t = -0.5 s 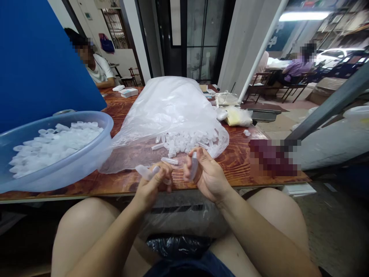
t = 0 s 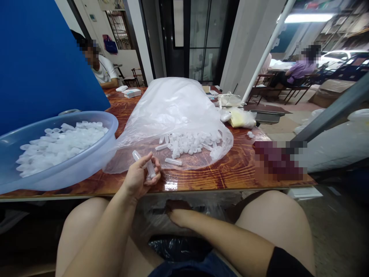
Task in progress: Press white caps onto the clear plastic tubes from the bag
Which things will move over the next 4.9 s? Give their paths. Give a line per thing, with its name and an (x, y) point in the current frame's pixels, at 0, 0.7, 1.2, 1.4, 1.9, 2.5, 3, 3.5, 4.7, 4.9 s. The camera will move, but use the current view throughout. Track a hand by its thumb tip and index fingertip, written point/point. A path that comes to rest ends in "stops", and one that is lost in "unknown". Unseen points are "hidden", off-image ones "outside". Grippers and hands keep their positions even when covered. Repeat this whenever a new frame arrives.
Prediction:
clear plastic tube: (150, 168) (162, 171) (171, 164) (172, 162) (176, 162) (177, 163) (175, 166) (178, 169) (202, 165) (198, 170)
clear plastic tube: (138, 158) (147, 158) (148, 159) (148, 159) (149, 159) (154, 164) (147, 159) (158, 182) (150, 162) (148, 161)
small white cap: hidden hidden (189, 156) (180, 164) (184, 162) (185, 162) (186, 169) (190, 168) hidden hidden
left hand: (154, 154)/(157, 166) (164, 154)/(169, 168) (165, 152)/(169, 156) (165, 152)/(170, 155) (168, 154)/(172, 155) (171, 158)/(173, 157) (165, 155)/(167, 167) (170, 170)/(168, 175) (169, 162)/(163, 177) (167, 162)/(160, 177)
right hand: (167, 212)/(166, 215) (203, 152)/(197, 149) (191, 158)/(191, 153) (182, 166)/(180, 164) (182, 167)/(187, 146) (185, 155)/(183, 164) (188, 173)/(179, 165) (187, 171)/(185, 167) (198, 154)/(199, 165) (194, 159)/(192, 168)

